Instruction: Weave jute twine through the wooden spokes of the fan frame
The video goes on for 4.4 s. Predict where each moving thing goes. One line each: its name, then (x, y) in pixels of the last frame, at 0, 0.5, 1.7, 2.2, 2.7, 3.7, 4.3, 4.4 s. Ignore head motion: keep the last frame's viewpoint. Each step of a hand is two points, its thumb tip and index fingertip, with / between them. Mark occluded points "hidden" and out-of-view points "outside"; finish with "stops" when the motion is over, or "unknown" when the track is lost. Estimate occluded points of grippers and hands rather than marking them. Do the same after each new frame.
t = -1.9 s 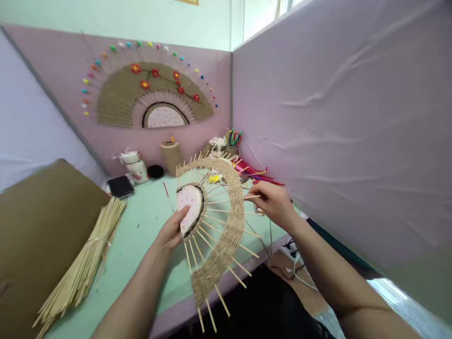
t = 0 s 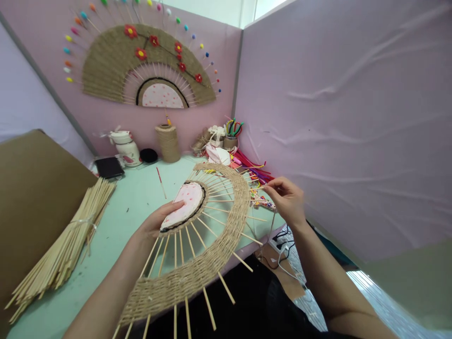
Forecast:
jute twine strand: (273, 217) (276, 217) (268, 213) (278, 207) (279, 209) (263, 203) (268, 199) (267, 199)
right hand: (263, 185)/(266, 189) (266, 185)/(269, 189) (253, 177)/(253, 178) (265, 176)/(261, 179) (263, 180)/(262, 184) (246, 166)/(243, 166) (253, 164)/(251, 165) (253, 164)/(253, 164)

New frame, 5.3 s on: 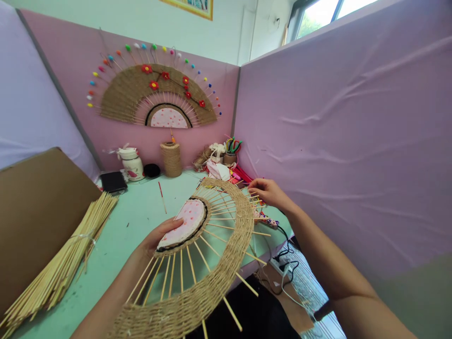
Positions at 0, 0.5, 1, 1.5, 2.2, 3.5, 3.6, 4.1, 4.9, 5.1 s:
half-woven fan frame with wooden spokes: (208, 245) (212, 238) (202, 230) (189, 259) (194, 271) (194, 269) (194, 268) (195, 273) (197, 277) (198, 278)
jute twine strand: (258, 221) (258, 232) (254, 236) (257, 227) (263, 231) (254, 243) (255, 245) (259, 233) stops
left hand: (185, 222)/(193, 217) (190, 222)/(194, 214) (172, 217)/(182, 211) (160, 238)/(172, 236) (169, 246)/(180, 240) (168, 246)/(181, 237) (167, 247)/(181, 237) (167, 252)/(183, 241) (170, 255)/(185, 248) (170, 257)/(186, 249)
right hand: (248, 190)/(248, 191) (234, 181)/(237, 184) (220, 185)/(219, 180) (230, 190)/(238, 193) (240, 198)/(243, 198) (225, 196)/(228, 201) (226, 196)/(230, 201) (234, 198)/(231, 200) (237, 199)/(243, 200) (236, 202)/(243, 201)

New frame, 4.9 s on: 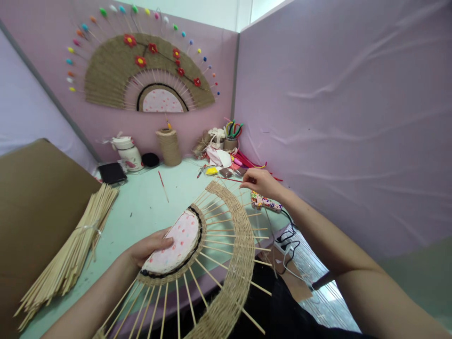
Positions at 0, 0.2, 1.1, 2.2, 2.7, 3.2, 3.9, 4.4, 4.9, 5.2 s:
half-woven fan frame with wooden spokes: (203, 261) (204, 262) (172, 227) (153, 215) (212, 217) (178, 207) (130, 162) (149, 159) (143, 155) (138, 154)
jute twine strand: (266, 215) (267, 217) (252, 229) (217, 192) (217, 194) (217, 195) (199, 193) (218, 202) (223, 203) (226, 204)
left hand: (174, 242)/(189, 234) (174, 244)/(190, 235) (160, 222)/(176, 218) (136, 198)/(150, 190) (179, 211)/(190, 206) (164, 201)/(171, 184) (153, 192)/(155, 203) (153, 190)/(162, 188) (142, 191)/(154, 186) (136, 191)/(150, 183)
right hand: (239, 185)/(246, 185) (238, 188)/(245, 187) (233, 210)/(233, 211) (181, 145)/(186, 146) unknown

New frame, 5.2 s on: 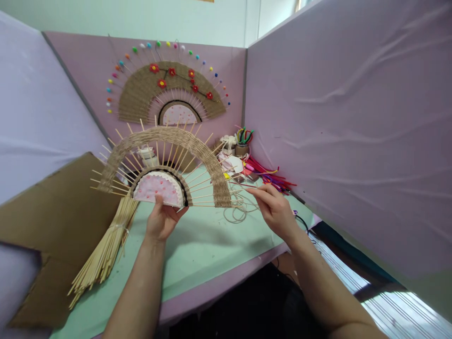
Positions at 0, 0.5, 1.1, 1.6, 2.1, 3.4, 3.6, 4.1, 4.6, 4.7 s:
half-woven fan frame with wooden spokes: (161, 162) (163, 163) (166, 166) (171, 167) (175, 169) (175, 166) (174, 166) (171, 176) (187, 169) (186, 169)
jute twine strand: (238, 207) (235, 212) (232, 213) (231, 214) (231, 215) (221, 220) stops
left hand: (158, 195)/(170, 187) (161, 194)/(171, 188) (160, 194)/(172, 188) (161, 195)/(173, 187) (164, 196)/(176, 188) (176, 197)/(181, 193) (179, 197)/(182, 194) (200, 206)/(206, 195) (228, 199)/(229, 187) (226, 200)/(227, 187)
right hand: (257, 198)/(245, 191) (249, 203)/(239, 199) (251, 207)/(236, 198) (254, 214)/(240, 210) (255, 215)/(242, 214) (243, 194)/(242, 184) (241, 189)/(240, 184) (240, 195)/(240, 193) (250, 190)/(250, 190) (251, 190)/(250, 190)

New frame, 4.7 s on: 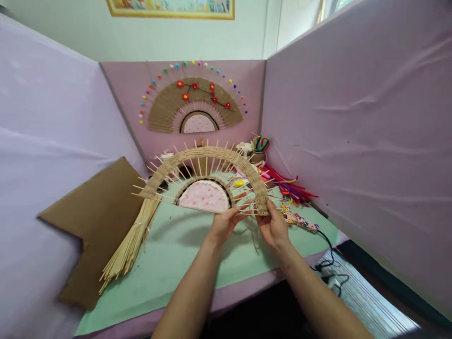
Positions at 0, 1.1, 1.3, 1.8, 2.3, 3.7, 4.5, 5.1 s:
half-woven fan frame with wooden spokes: (205, 174) (191, 180) (192, 181) (196, 179) (196, 180) (194, 183) stops
jute twine strand: (250, 228) (251, 219) (251, 220) (257, 219) (256, 220) (255, 221) (258, 222) (259, 230)
left hand: (242, 207)/(243, 194) (233, 203)/(222, 186) (232, 203)/(221, 185) (234, 205)/(225, 187) (233, 205)/(223, 186) (230, 204)/(221, 187) stops
right hand: (267, 199)/(266, 198) (256, 220)/(254, 217) (254, 223)/(251, 220) (268, 213)/(266, 214) (265, 216)/(263, 217) (257, 252)/(250, 243) (292, 220)/(291, 215) (282, 252)/(282, 255)

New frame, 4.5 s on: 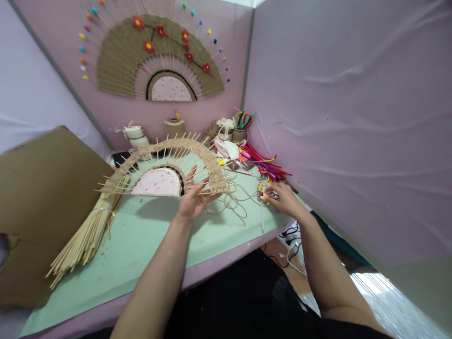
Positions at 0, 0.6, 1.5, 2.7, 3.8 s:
half-woven fan frame with wooden spokes: (162, 163) (162, 164) (160, 163) (156, 166) (152, 167)
colorful patterned glue gun: (266, 191) (269, 195) (267, 194) (277, 188) hidden
right hand: (266, 197)/(266, 193) (255, 227)/(255, 230) (268, 202)/(269, 190) (272, 193)/(272, 195) unknown

